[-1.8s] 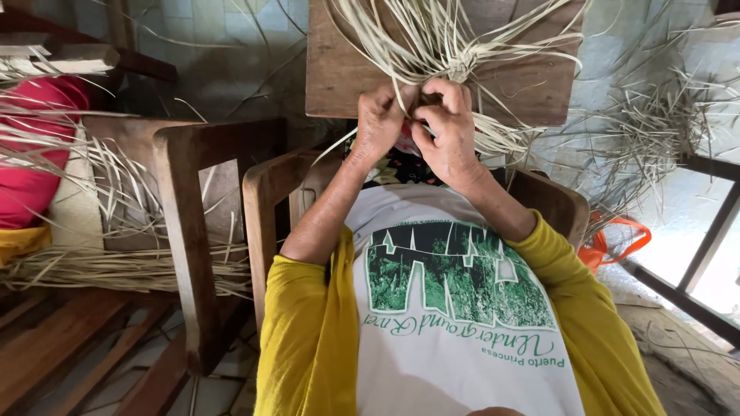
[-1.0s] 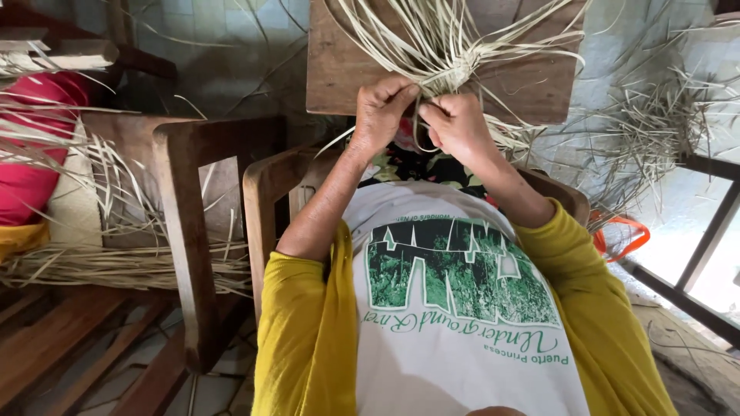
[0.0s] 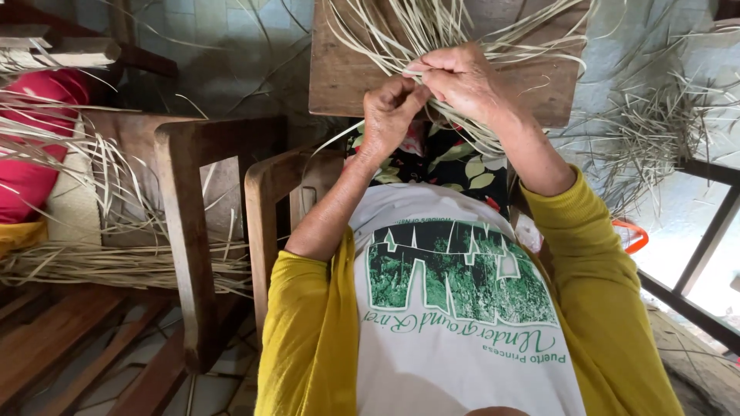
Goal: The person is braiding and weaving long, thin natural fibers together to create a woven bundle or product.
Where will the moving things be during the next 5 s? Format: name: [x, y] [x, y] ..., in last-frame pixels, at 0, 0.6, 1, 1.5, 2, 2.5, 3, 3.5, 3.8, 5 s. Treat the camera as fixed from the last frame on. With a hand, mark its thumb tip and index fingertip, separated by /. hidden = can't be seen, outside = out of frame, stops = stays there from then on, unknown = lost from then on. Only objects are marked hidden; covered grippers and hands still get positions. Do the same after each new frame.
partly woven bundle of pale fiber strips: [445, 64] [448, 59] [443, 58] [452, 61] [458, 69] stops
left hand: [424, 88]/[414, 105] [413, 90]/[418, 94] [421, 91]/[421, 89] [417, 87]/[423, 91] [415, 90]/[416, 94] [434, 93]/[423, 102] [443, 96]/[441, 96] [439, 92]/[427, 104] [435, 87]/[417, 103] [431, 84]/[432, 91]
right hand: [419, 77]/[421, 96] [418, 86]/[411, 75] [423, 75]/[429, 82] [419, 98]/[435, 100] [424, 125]/[429, 124] [452, 90]/[457, 95] [453, 100]/[453, 106] [447, 94]/[435, 86] [437, 101]/[423, 102] [429, 113]/[437, 113]

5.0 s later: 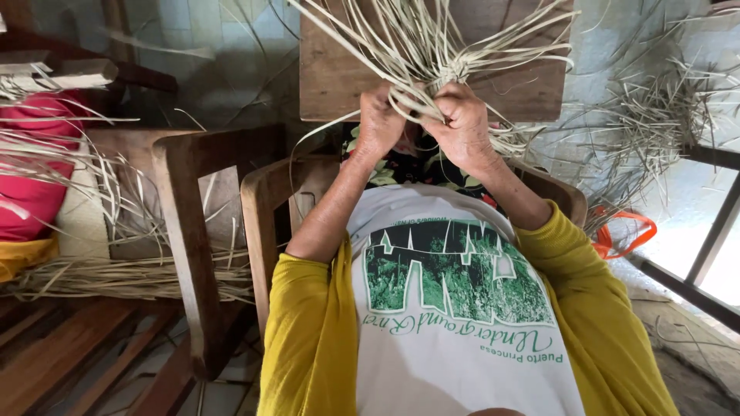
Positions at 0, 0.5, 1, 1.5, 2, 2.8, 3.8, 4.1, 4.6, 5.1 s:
left hand: [417, 85]/[418, 92] [425, 90]/[405, 104] [430, 96]/[431, 85] [431, 91]/[431, 88] [434, 93]/[433, 92] [429, 93]/[415, 106] [417, 88]/[419, 98] [419, 94]/[416, 104] [429, 93]/[428, 91] [433, 97]/[436, 87]
right hand: [418, 114]/[425, 114] [437, 92]/[446, 88] [447, 102]/[452, 101] [441, 98]/[454, 100] [453, 113]/[462, 113] [443, 92]/[431, 84] [418, 86]/[432, 95] [428, 113]/[434, 116] [443, 91]/[452, 95] [447, 113]/[454, 117]

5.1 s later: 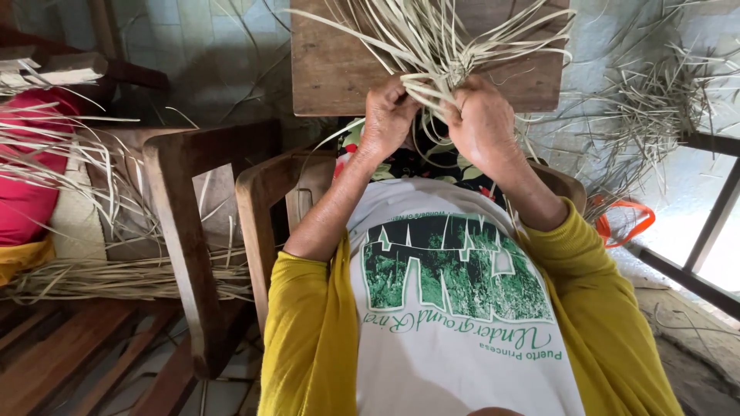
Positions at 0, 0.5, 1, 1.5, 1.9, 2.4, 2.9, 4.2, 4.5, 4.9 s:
left hand: [428, 93]/[431, 83] [428, 87]/[403, 109] [424, 87]/[417, 97] [423, 85]/[423, 82] [421, 89]/[414, 109] [422, 87]/[427, 90] [438, 93]/[433, 84] [434, 95]/[436, 87] [436, 91]/[434, 95] [427, 85]/[429, 90]
right hand: [443, 108]/[450, 112] [445, 99]/[445, 94] [442, 86]/[442, 98] [435, 80]/[443, 101] [426, 94]/[434, 104] [435, 120]/[436, 112] [453, 87]/[454, 92] [444, 115]/[445, 117] [446, 92]/[435, 90] [437, 80]/[430, 62]

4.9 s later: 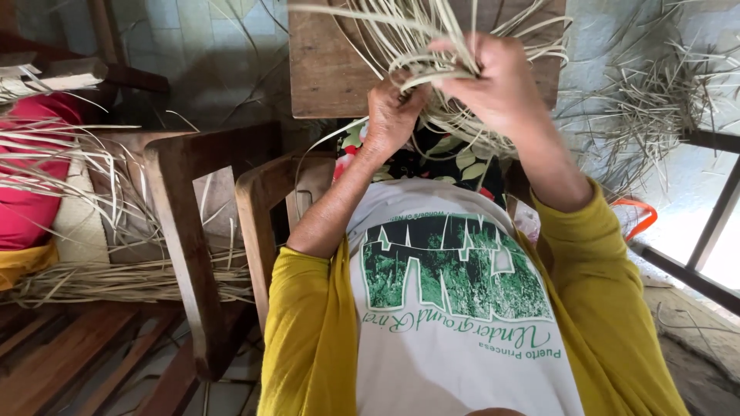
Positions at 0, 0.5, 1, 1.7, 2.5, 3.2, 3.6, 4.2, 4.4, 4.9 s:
left hand: [426, 84]/[427, 88] [429, 86]/[428, 96] [425, 88]/[433, 87] [435, 93]/[437, 82] [432, 91]/[438, 84] [433, 86]/[422, 104] [433, 90]/[434, 88] [422, 89]/[426, 97] [423, 83]/[428, 89] [444, 93]/[445, 93]
right hand: [435, 78]/[427, 60] [415, 74]/[425, 70] [439, 100]/[438, 101] [447, 90]/[456, 78] [446, 112]/[449, 113] [440, 77]/[439, 76] [434, 72]/[435, 65] [427, 107]/[435, 104] [435, 132]/[439, 119] [451, 107]/[461, 123]

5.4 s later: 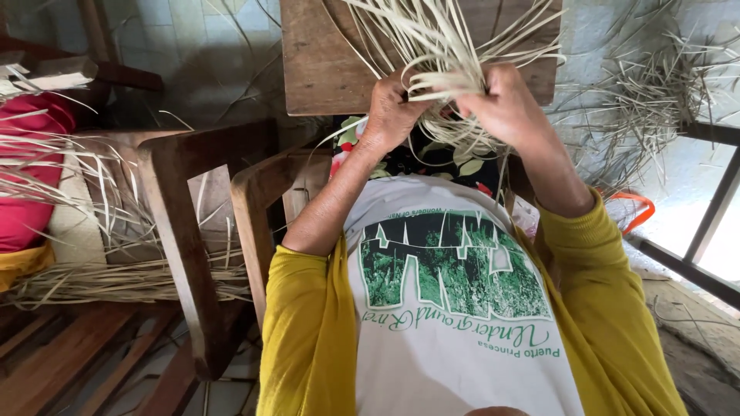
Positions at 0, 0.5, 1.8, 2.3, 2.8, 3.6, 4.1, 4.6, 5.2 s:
partly woven bundle of pale fiber strips: [446, 74] [442, 72] [434, 63] [423, 60] [415, 71] [413, 62] [427, 68] [432, 84] [433, 75]
left hand: [444, 92]/[444, 85] [436, 86]/[439, 73] [402, 80]/[409, 75] [395, 84]/[400, 68] [361, 56]/[364, 42] [343, 7]/[344, 6] [359, 29]/[360, 3] unknown
right hand: [454, 95]/[454, 110] [449, 86]/[447, 79] [489, 72]/[488, 70] [492, 122]/[496, 93] [426, 126]/[448, 137] [457, 150]/[475, 161] [422, 134]/[452, 104] [457, 142]/[461, 143] [429, 143]/[444, 143]

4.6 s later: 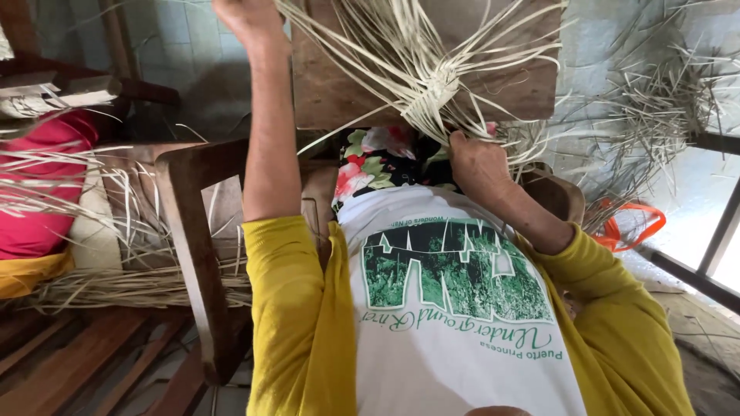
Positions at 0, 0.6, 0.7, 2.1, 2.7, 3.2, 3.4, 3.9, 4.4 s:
partly woven bundle of pale fiber strips: [430, 92] [429, 84] [431, 80] [413, 73] [422, 79] [419, 80] [421, 82] [428, 82] [431, 88]
right hand: [455, 148]/[459, 149] [426, 148]/[441, 149] [420, 154]/[438, 157] [420, 87]/[427, 92] [434, 90]/[448, 79] [420, 91]/[417, 91] [410, 93]/[414, 94] [375, 145]/[372, 135] [415, 110]/[429, 129]

